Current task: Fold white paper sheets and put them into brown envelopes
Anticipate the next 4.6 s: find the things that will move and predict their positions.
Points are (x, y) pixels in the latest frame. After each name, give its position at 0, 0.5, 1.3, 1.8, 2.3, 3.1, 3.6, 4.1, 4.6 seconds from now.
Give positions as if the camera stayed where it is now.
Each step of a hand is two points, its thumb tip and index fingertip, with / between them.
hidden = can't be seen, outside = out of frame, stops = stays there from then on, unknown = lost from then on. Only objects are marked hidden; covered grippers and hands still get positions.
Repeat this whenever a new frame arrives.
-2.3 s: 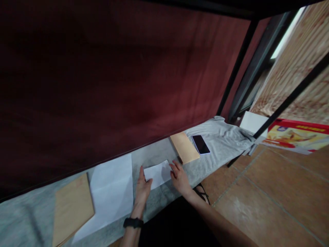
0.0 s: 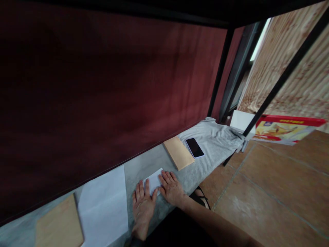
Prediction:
left hand: (154, 191)/(147, 181) (158, 184)/(156, 174) (145, 183)/(145, 180) (144, 184)/(143, 186) unknown
right hand: (159, 189)/(159, 177) (159, 189)/(158, 177) (159, 188)/(159, 176) (162, 185)/(161, 173) (166, 174)/(164, 170) (160, 196)/(154, 190) (161, 188)/(156, 179) (158, 193)/(158, 180) (160, 192)/(158, 180)

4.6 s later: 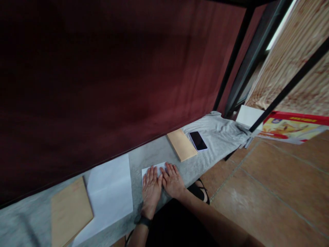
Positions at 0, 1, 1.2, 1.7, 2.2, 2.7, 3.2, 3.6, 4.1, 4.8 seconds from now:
left hand: (161, 178)/(158, 169) (161, 178)/(151, 169) (159, 179)/(151, 169) (157, 180)/(154, 169) unknown
right hand: (162, 180)/(161, 169) (165, 174)/(164, 165) (162, 176)/(161, 167) (160, 179)/(160, 169) (161, 179)/(161, 169) (166, 165)/(163, 161) (166, 164)/(163, 163) (165, 164)/(165, 164) (165, 168)/(162, 162) (161, 182)/(161, 170)

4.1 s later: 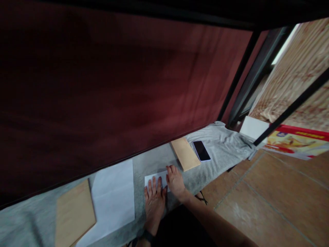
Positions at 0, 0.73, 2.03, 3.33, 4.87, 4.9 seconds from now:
folded white paper sheet: (158, 183) (158, 183) (158, 184) (158, 182) (159, 175) (159, 175)
left hand: (163, 191)/(160, 180) (151, 183)/(154, 174) unknown
right hand: (168, 176)/(165, 170) (163, 190)/(164, 178) (164, 190)/(164, 178) unknown

